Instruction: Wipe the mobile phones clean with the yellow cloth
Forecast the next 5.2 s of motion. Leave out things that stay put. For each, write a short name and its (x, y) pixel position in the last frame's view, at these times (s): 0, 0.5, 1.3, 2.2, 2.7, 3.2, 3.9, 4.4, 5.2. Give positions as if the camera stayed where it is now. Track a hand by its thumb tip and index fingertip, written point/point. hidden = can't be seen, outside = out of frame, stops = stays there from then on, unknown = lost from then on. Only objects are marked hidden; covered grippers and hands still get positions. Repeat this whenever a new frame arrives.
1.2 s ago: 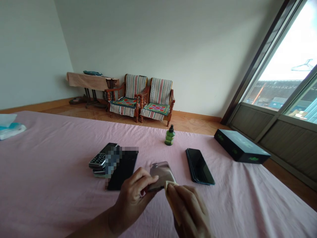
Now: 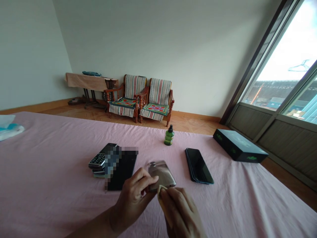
gold smartphone: (161, 175) (161, 180) (153, 187) (156, 190) stops
yellow cloth: (160, 192) (178, 190) (156, 190) (155, 165) (158, 167) (151, 164) (162, 193) (155, 171) (155, 169)
left hand: (158, 185)/(161, 180) (157, 194)/(161, 188) (145, 224)/(155, 205) (146, 224)/(155, 203) (146, 226)/(154, 204) (148, 224)/(155, 202) (147, 223)/(155, 202) (148, 227)/(153, 205) (147, 226)/(153, 203)
right hand: (169, 200)/(161, 193) (181, 190)/(173, 183) (157, 192)/(156, 199) (159, 167)/(155, 172) (160, 169)/(155, 174) (155, 164)/(149, 169) (164, 192)/(159, 202) (160, 172)/(152, 174) (158, 171)/(152, 172)

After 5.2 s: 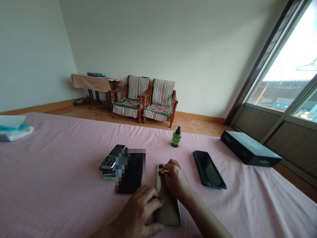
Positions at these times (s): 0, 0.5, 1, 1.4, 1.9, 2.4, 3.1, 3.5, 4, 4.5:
gold smartphone: (167, 194) (166, 194) (163, 196) (162, 196) (163, 195) (166, 188) (165, 181) (165, 189) (166, 192) (165, 193)
yellow cloth: (164, 171) (159, 168) (158, 177) (158, 177) (160, 179) (161, 218) (159, 203) (168, 196) (167, 181) (165, 170)
left hand: (160, 233)/(165, 208) (161, 232)/(166, 207) (160, 232)/(164, 211) (160, 231)/(164, 211) (159, 227)/(165, 209) (151, 219)/(162, 184) (154, 220)/(159, 176) (156, 224)/(165, 195) (157, 226)/(165, 197) (157, 227)/(164, 198)
right hand: (168, 174)/(161, 175) (162, 167)/(158, 173) (158, 181)/(157, 184) (159, 178)/(158, 183) (162, 179)/(159, 185) (161, 214)/(156, 223) (159, 202)/(155, 210) (169, 195)/(163, 201) (170, 181)/(164, 186) (169, 171)/(164, 175)

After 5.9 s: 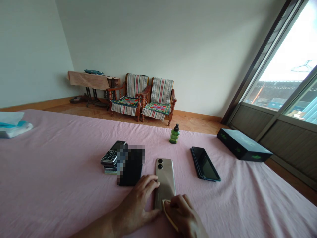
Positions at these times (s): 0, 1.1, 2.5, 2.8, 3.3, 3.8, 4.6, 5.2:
yellow cloth: (168, 214) (163, 165) (161, 164) (159, 165) (158, 162) (159, 200) (171, 167) (175, 184)
left hand: (158, 213)/(163, 188) (158, 214)/(164, 188) (158, 214)/(163, 189) (157, 214)/(163, 188) (158, 214)/(163, 187) (154, 208)/(160, 176) (158, 213)/(165, 187) (158, 210)/(163, 185)
right hand: (169, 208)/(162, 210) (167, 166)/(159, 166) (164, 166)/(159, 168) (163, 166)/(158, 168) (163, 161)/(156, 164) (161, 200)/(155, 206) (172, 168)/(165, 167) (176, 190)/(170, 194)

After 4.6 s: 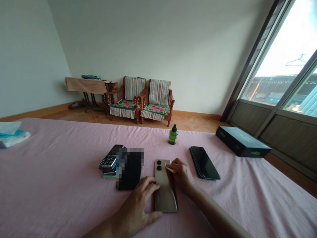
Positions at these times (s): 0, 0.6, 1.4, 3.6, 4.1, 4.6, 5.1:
gold smartphone: (165, 184) (166, 184) (165, 180) (207, 164) (208, 162) (206, 160) (206, 160)
yellow cloth: (170, 169) (174, 186) hidden hidden (219, 162) stops
left hand: (159, 216)/(164, 189) (158, 213)/(163, 187) (157, 212)/(162, 182) (203, 162)/(199, 160) (201, 164)/(196, 156) (205, 170)/(202, 164) (191, 188)/(189, 163)
right hand: (172, 169)/(164, 169) (176, 191)/(169, 196) unknown

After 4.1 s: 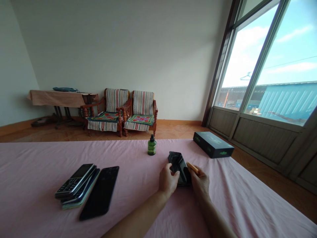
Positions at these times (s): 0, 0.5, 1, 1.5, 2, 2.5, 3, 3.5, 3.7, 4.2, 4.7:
yellow cloth: (193, 168) (193, 167) (191, 167) (180, 172) (179, 175) (171, 183) (141, 194) (136, 198) (139, 185) (137, 186) (148, 180)
black smartphone: (102, 192) (102, 192) (102, 192) (105, 187) (117, 191) (143, 205) (141, 209) (139, 212) (142, 210) (141, 210) (144, 206)
left hand: (177, 172)/(173, 165) (180, 179)/(178, 173) (165, 201)/(163, 174) (107, 214)/(112, 189) (115, 211)/(122, 183) outside/(142, 216) outside/(141, 223) outside/(140, 227) outside/(141, 222) outside/(141, 222) outside/(142, 221)
right hand: (189, 166)/(189, 164) (190, 166)/(189, 163) (190, 168)/(188, 163) (181, 175)/(177, 168) (180, 176)/(175, 170) (172, 185)/(164, 177) (143, 194)/(139, 201) (142, 198)/(134, 204) (144, 188)/(135, 191) (141, 186)/(133, 192) (151, 183)/(144, 186)

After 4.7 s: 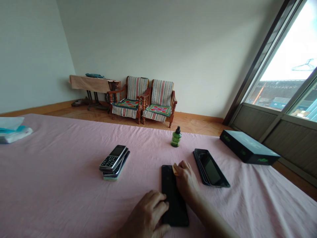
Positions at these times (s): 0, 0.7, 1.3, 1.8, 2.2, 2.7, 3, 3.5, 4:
yellow cloth: (175, 170) (171, 168) (174, 169) (179, 222) (181, 172) (186, 219) (175, 185) (169, 196) (173, 207)
left hand: (165, 229)/(173, 208) (164, 231)/(172, 210) (163, 231)/(172, 209) (160, 228)/(173, 209) (165, 231)/(173, 208) (163, 229)/(173, 207) (163, 228)/(169, 212) (161, 227)/(165, 210) (162, 226)/(167, 200)
right hand: (178, 174)/(171, 175) (175, 169)/(168, 172) (178, 171)/(171, 172) (176, 222)/(168, 218) (180, 171)/(175, 172) (186, 218)/(175, 214) (177, 186)/(169, 186) (171, 194)/(162, 195) (175, 207)/(165, 204)

